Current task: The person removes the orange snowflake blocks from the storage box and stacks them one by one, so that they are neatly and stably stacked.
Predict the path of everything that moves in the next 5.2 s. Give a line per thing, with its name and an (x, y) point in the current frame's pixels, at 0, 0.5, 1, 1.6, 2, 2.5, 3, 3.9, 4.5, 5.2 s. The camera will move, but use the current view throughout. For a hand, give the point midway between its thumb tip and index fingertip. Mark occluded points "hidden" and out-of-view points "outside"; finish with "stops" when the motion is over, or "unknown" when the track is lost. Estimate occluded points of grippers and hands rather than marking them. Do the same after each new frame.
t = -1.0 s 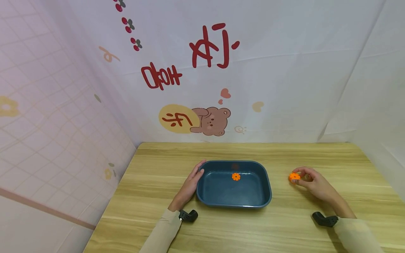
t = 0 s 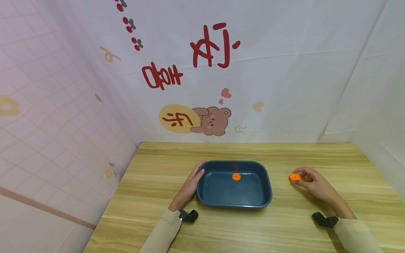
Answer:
orange snowflake block: (237, 176) (237, 176) (237, 176) (237, 176) (237, 176) (236, 177) (235, 177) (232, 182) (234, 187) (236, 181)
right hand: (296, 179) (296, 174) (278, 162) (247, 166) (237, 175) (236, 179) (238, 180) (232, 184) (233, 187) (233, 179)

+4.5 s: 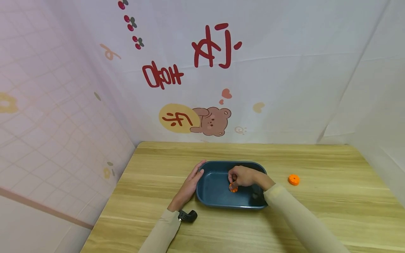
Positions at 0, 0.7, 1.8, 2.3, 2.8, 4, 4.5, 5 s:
orange snowflake block: (234, 188) (235, 182) (242, 174) (252, 172) (270, 168) (301, 176) (297, 178) (295, 178)
right hand: (232, 188) (233, 179) (242, 178) (251, 177) (271, 173) (301, 179) (297, 181) (295, 181)

